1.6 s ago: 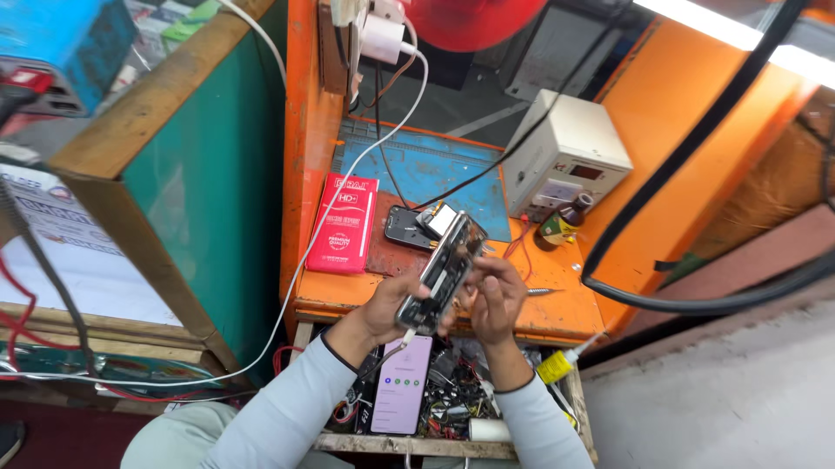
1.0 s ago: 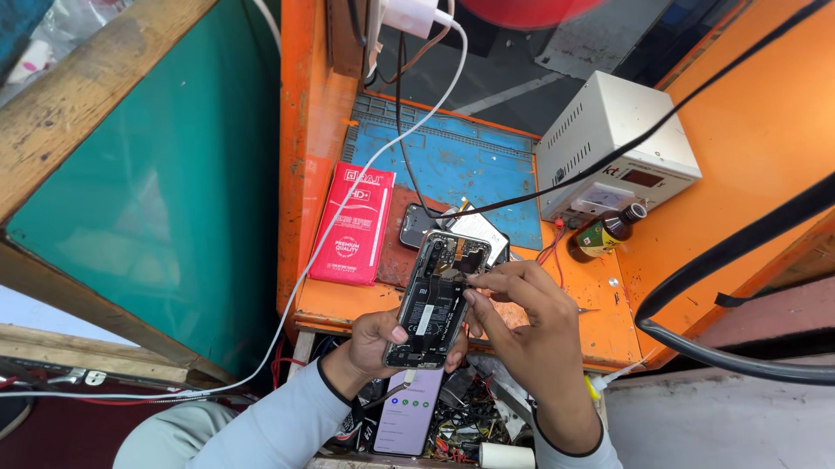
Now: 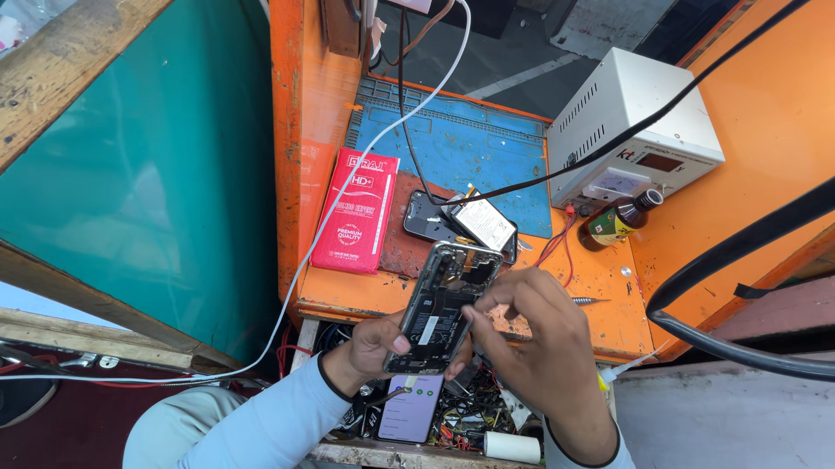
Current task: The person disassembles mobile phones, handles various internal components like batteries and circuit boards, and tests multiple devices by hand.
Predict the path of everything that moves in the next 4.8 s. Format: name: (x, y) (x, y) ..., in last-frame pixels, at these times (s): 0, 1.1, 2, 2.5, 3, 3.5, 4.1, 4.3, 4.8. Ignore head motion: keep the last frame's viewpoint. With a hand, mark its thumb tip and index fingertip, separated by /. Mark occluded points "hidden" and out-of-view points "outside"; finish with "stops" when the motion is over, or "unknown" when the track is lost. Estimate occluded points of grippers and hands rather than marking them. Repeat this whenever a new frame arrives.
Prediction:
opened phone with exposed battery and circuit board: (444, 309) (425, 376) (425, 360) (435, 359) (435, 353) (435, 357) stops
left hand: (401, 347)/(469, 328) (354, 422)/(461, 409) (365, 415)/(453, 386) (376, 415)/(471, 364) (380, 406)/(461, 374) (377, 408)/(461, 375) (382, 412)/(455, 392) (374, 416)/(464, 368) (381, 431)/(452, 374)
right hand: (472, 315)/(487, 306) (417, 410)/(432, 387) (454, 364)/(503, 278) (458, 351)/(463, 314) (458, 337)/(462, 302) (459, 351)/(460, 316) (461, 342)/(469, 321) (455, 361)/(458, 334) (453, 360)/(459, 330)

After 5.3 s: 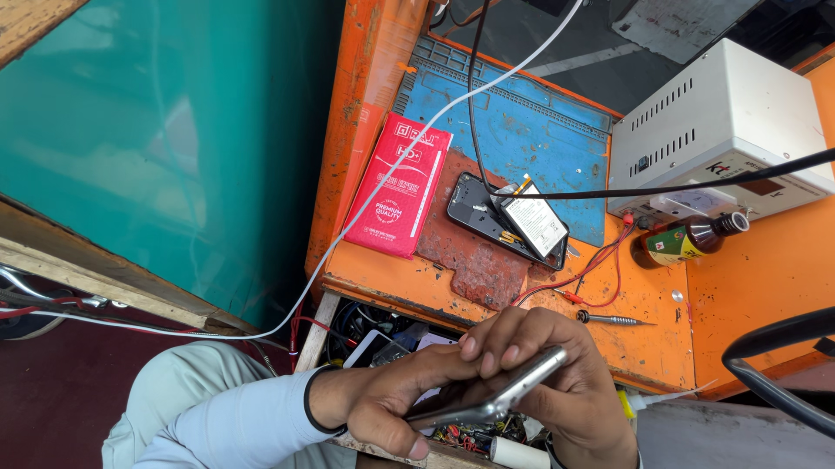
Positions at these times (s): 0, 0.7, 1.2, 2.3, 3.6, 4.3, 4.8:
opened phone with exposed battery and circuit board: (485, 393) (483, 401) (480, 405) (477, 406) (470, 417) (463, 287) (474, 294)
left hand: (411, 450)/(496, 391) (412, 458)/(497, 396) (420, 456)/(482, 366) (413, 449)/(480, 372) (408, 450)/(461, 368) (447, 366)/(461, 241) (448, 373)/(470, 247)
right hand: (516, 393)/(515, 359) (520, 406)/(517, 377) (523, 400)/(516, 378) (494, 396)/(505, 372) (492, 409)/(502, 390) (489, 321)/(537, 236) (488, 313)/(520, 270)

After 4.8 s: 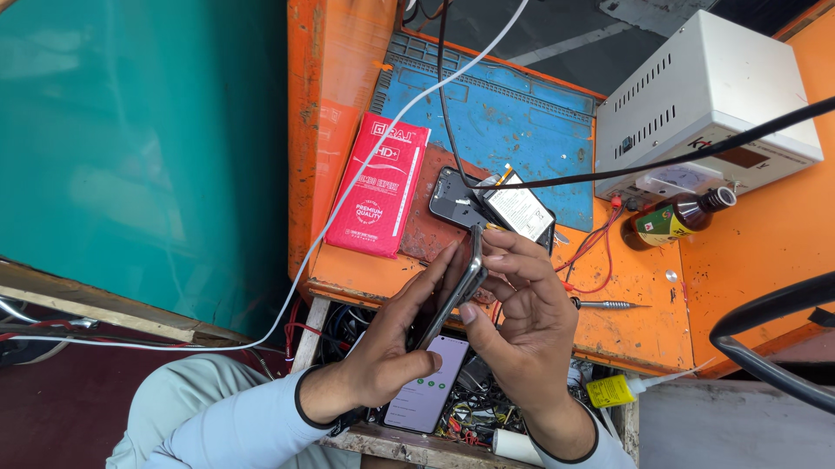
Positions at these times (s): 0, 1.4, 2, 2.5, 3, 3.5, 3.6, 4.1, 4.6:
opened phone with exposed battery and circuit board: (451, 289) (457, 305) (455, 310) (449, 321) (438, 338) (426, 355) (427, 355) (431, 337) (431, 312)
charging cable with white plug: hidden hidden hidden hidden hidden (393, 431) (393, 435) (419, 417) (432, 400)
left hand: (431, 371)/(446, 242) (416, 384)/(473, 263) (414, 387)/(475, 267) (410, 385)/(479, 301) (411, 308)/(468, 325) (391, 285)/(488, 345) (390, 280)/(485, 344) (387, 283)/(486, 318) (394, 265)/(477, 279)
right hand: (466, 308)/(493, 261) (489, 315)/(512, 281) (454, 332)/(498, 286) (449, 328)/(496, 286) (428, 329)/(465, 292) (517, 332)/(527, 271) (516, 329)/(522, 279) (633, 282)/(647, 261) (605, 434)/(613, 423)

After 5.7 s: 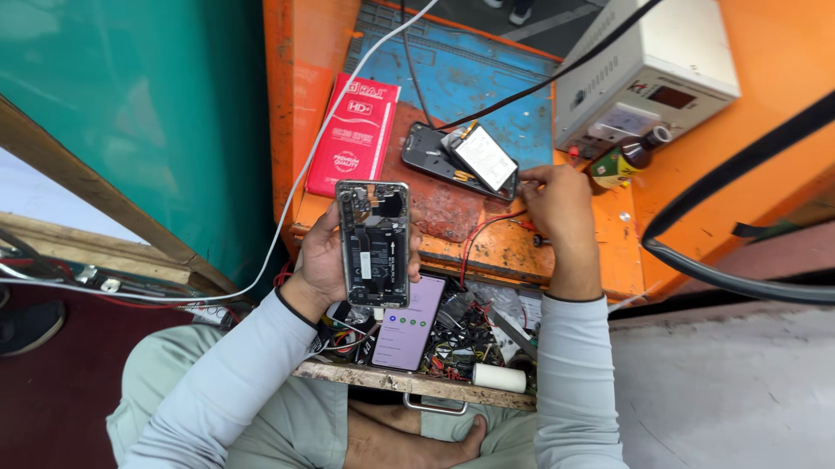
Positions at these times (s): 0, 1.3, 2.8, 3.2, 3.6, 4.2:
opened phone with exposed battery and circuit board: (374, 244) (393, 196) (395, 206) (396, 205) (390, 202) (401, 210)
black smartphone with lilac call screen: (407, 323) (407, 323) (407, 323) (407, 323) (409, 310) (542, 309)
charging cable with white plug: (377, 315) (385, 280) (383, 292) (387, 292) (383, 290) (388, 295)
left hand: (327, 200)/(417, 213) (353, 142)/(436, 174) (351, 153)/(438, 180) (353, 151)/(443, 180) (340, 148)/(434, 172) (359, 154)/(444, 183)
right hand: (522, 188)/(523, 172) (466, 377)/(468, 369) (654, 385)/(668, 383) (390, 337)/(455, 311) (377, 322)/(439, 298) (504, 314)/(576, 307)

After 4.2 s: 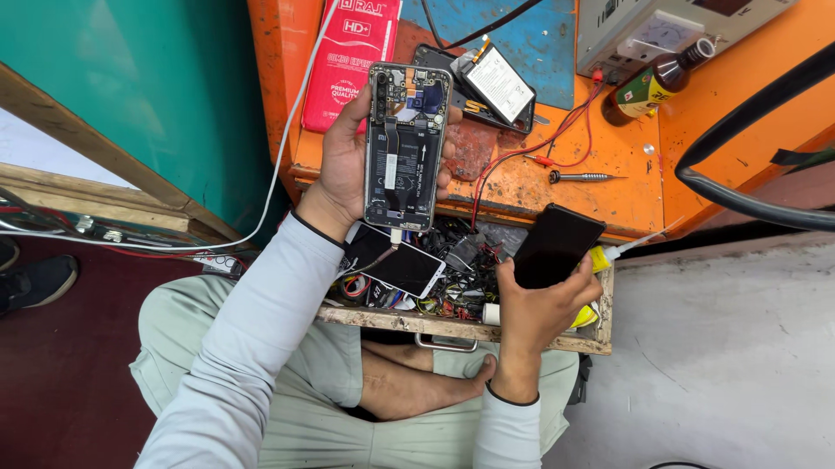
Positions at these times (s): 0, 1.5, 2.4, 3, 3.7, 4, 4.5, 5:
opened phone with exposed battery and circuit board: (406, 147) (402, 153) (410, 154) (411, 156) (418, 161) (412, 187) (370, 169) (379, 164)
black smartphone with lilac call screen: (555, 251) (529, 245) stops
small thin metal piece: hidden hidden (452, 260) (452, 260) (448, 207) (445, 173) (437, 91) (421, 96)
charging cable with white plug: (395, 238) (386, 241) (393, 240) (395, 241) (395, 246) (388, 265) (365, 253) (376, 250)
left hand: (359, 83)/(451, 116) (358, 95)/(440, 106) (365, 100)/(443, 117) (368, 103)/(448, 125) (379, 105)/(457, 134) (384, 124)/(459, 158) (321, 99)/(417, 108) (328, 97)/(418, 109)
right hand: (513, 261)/(588, 251) (389, 297)/(395, 241) (465, 249)/(455, 233) (474, 249)/(467, 241) (498, 328)/(507, 316) (508, 256)/(519, 240) (460, 107)/(468, 92) (439, 108)/(438, 103)

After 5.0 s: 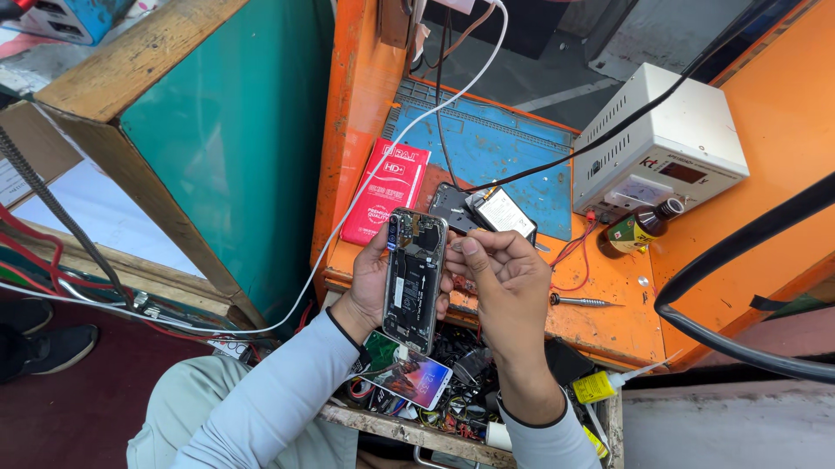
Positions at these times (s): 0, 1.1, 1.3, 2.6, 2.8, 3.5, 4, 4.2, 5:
opened phone with exposed battery and circuit board: (414, 279) (421, 278) (420, 278) (429, 279) (429, 283) (426, 279) (429, 285) (428, 288) (436, 280)
small thin metal piece: (457, 233) (458, 230) (458, 229) (467, 240) (469, 244) hidden hidden hidden (478, 246)
charging cable with white plug: (402, 354) (416, 354) (417, 353) (423, 351) (421, 353) (416, 354) (414, 361) (411, 363) (417, 356)
left hand: (381, 222)/(451, 239) (385, 221)/(458, 229) (384, 223)/(458, 232) (392, 229)/(463, 250) (392, 232)/(463, 250) (398, 224)/(458, 245) (404, 229)/(463, 254) stops
right hand: (471, 245)/(469, 239) (463, 241)/(461, 240) (465, 239)/(463, 238) (473, 244)/(473, 239) (476, 248)/(475, 246) (480, 273)/(480, 261) (475, 246)/(471, 235) (474, 251)/(471, 239) (484, 244)/(478, 235)

